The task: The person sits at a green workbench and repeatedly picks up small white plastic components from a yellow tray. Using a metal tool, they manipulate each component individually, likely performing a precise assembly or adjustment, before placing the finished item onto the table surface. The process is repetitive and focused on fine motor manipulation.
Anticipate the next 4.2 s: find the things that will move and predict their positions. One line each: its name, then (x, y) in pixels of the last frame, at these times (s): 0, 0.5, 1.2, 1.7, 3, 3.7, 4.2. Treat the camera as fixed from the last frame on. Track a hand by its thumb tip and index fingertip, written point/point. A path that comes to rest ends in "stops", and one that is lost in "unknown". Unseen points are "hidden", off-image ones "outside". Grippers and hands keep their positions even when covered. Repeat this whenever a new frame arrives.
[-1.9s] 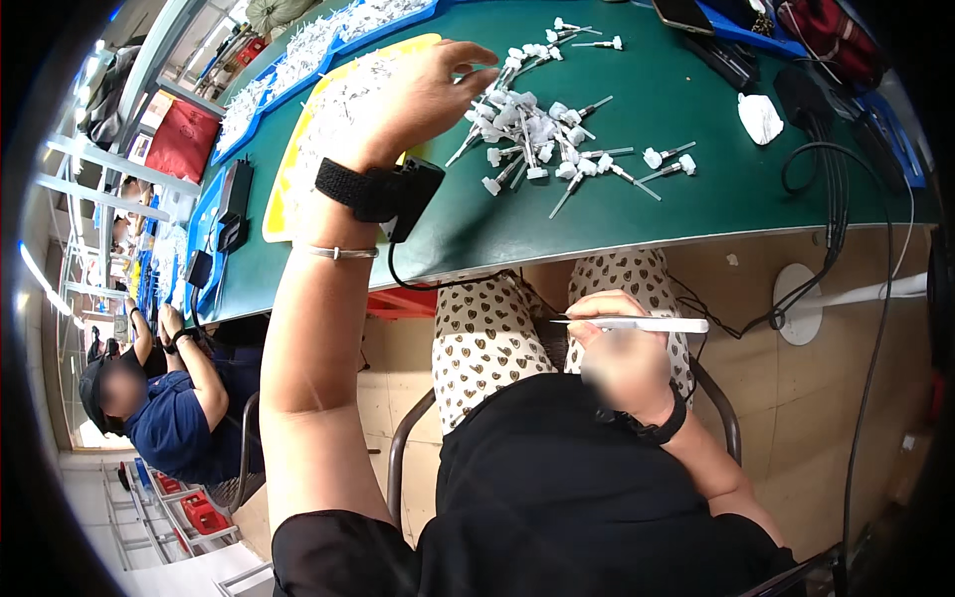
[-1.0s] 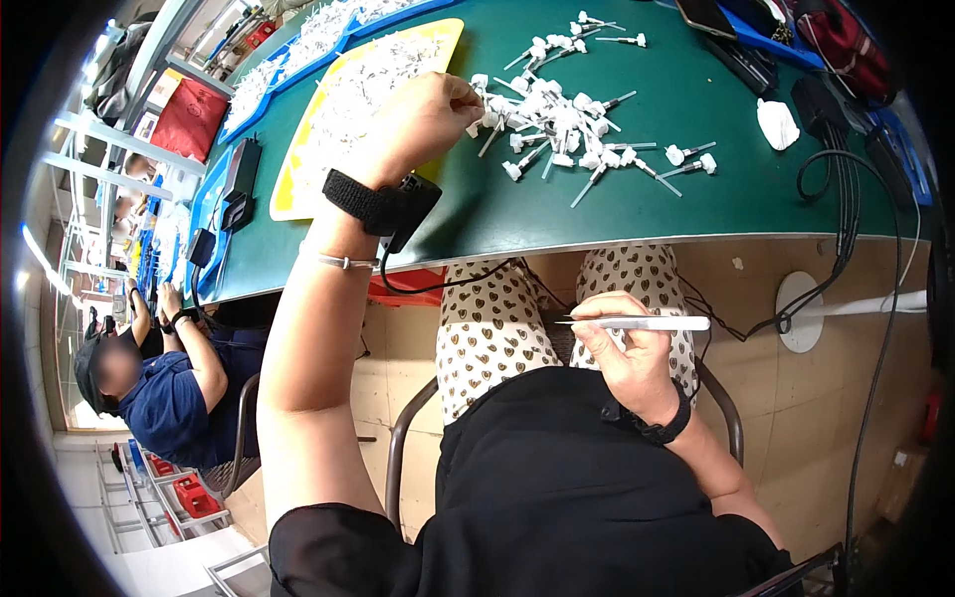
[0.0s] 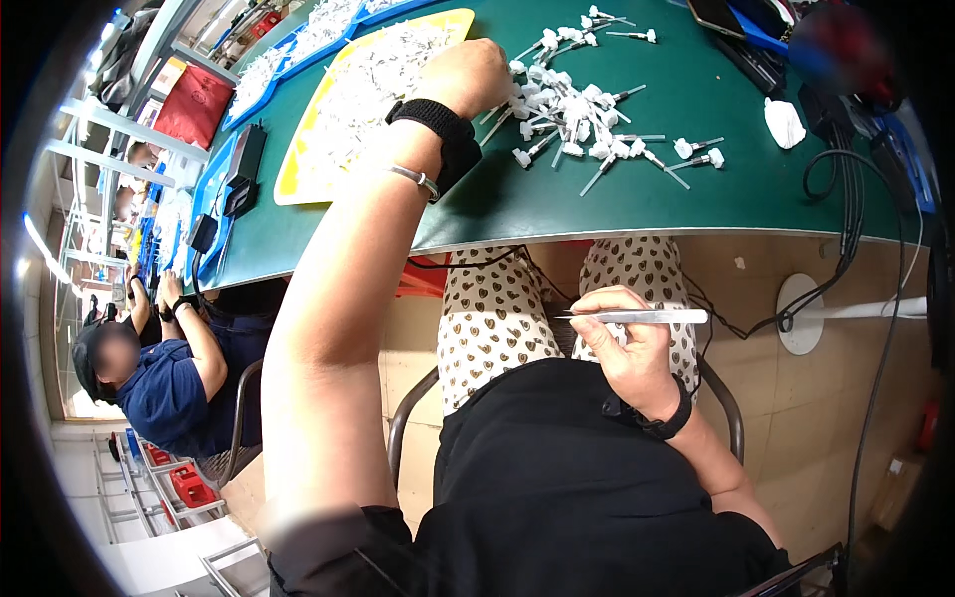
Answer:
metal tweezers: (634, 316) (643, 313) (628, 318) (614, 315) stops
white plastic component with thin tube: (504, 101) (471, 40) (563, 322) (560, 318) (565, 324) stops
left hand: (498, 80)/(493, 74) (484, 54)/(491, 58) (557, 329)/(560, 319) (556, 327)/(566, 319) (560, 332)/(568, 324) stops
right hand: (577, 320)/(581, 308) (583, 312)/(588, 302) (577, 324)/(575, 309) (564, 318)/(562, 307) (569, 319)/(567, 315) stops

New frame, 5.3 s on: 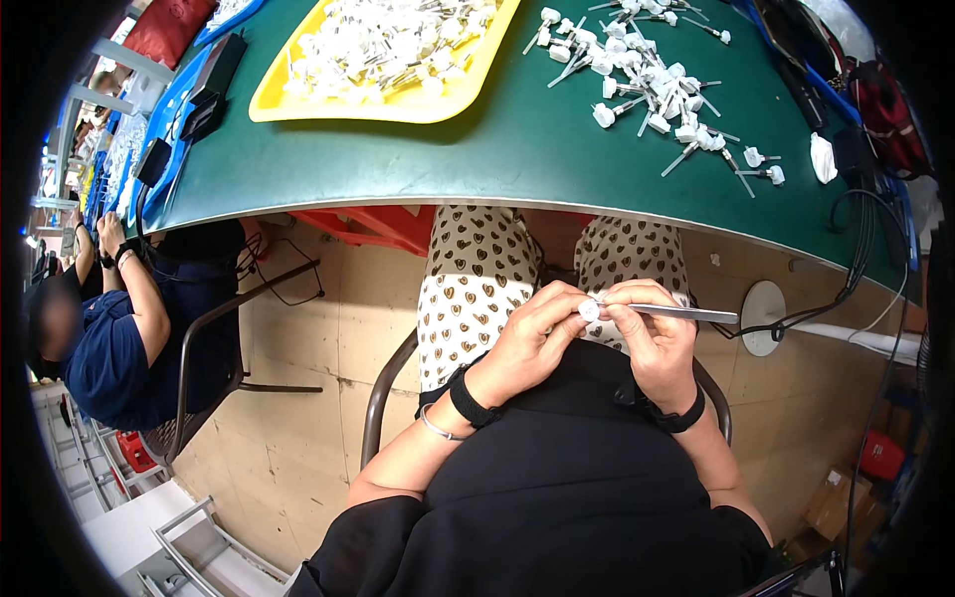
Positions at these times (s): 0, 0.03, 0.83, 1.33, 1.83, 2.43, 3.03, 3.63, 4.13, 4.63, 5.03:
metal tweezers: (668, 310) (669, 312) (666, 318) (663, 315) (667, 309) (667, 308) (663, 314) (671, 313) (685, 305) (691, 312) (671, 311)
left hand: (587, 316)/(592, 308) (587, 316)/(592, 308) (587, 317)/(591, 307) (585, 317)/(591, 303) (587, 318)/(593, 304) (585, 317)/(594, 304) (586, 317)/(593, 306) (583, 313)/(598, 304) (583, 310)/(592, 297) (362, 21)/(314, 5) unknown
right hand: (611, 308)/(606, 303) (611, 308)/(607, 303) (610, 309)/(609, 300) (604, 308)/(603, 299) (607, 305)/(605, 298) (607, 306)/(604, 301) (607, 306)/(602, 304) (618, 309)/(618, 290) (638, 299)/(640, 283) (639, 304)/(643, 290) (626, 307)/(626, 297)

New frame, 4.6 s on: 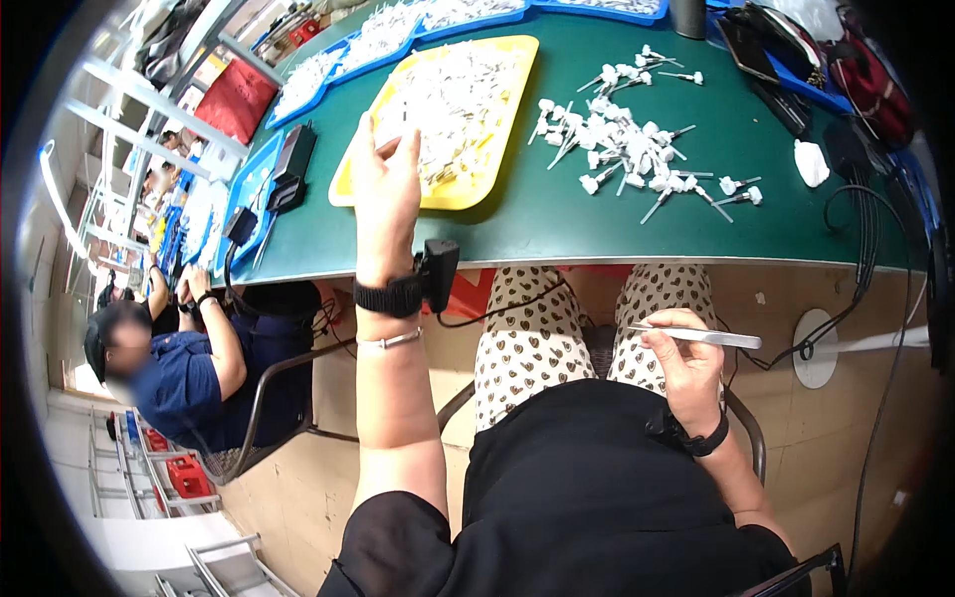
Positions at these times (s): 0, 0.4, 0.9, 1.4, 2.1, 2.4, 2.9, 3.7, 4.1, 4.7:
metal tweezers: (694, 334) (676, 336) (676, 339) (675, 338) (685, 329) (685, 330) (695, 333) (681, 331) (678, 341) (678, 343)
white plastic component with thin tube: (589, 184) (589, 184) (589, 184) (589, 184) (584, 185) (560, 190) (588, 329) (617, 338) (613, 344) (615, 352)
left hand: (411, 132)/(375, 117) outside outside outside (589, 197)/(582, 179) (562, 193)/(558, 181) (596, 337)/(606, 309) (614, 352)/(616, 341) stops
right hand: (647, 333)/(649, 321) (633, 336)/(633, 328) (628, 343)/(627, 335) (631, 342)/(631, 333) (640, 329)/(641, 322) (638, 332)/(637, 326) (658, 335)/(653, 319) (639, 338)/(633, 324) (630, 347)/(627, 333) (628, 347)/(626, 341)

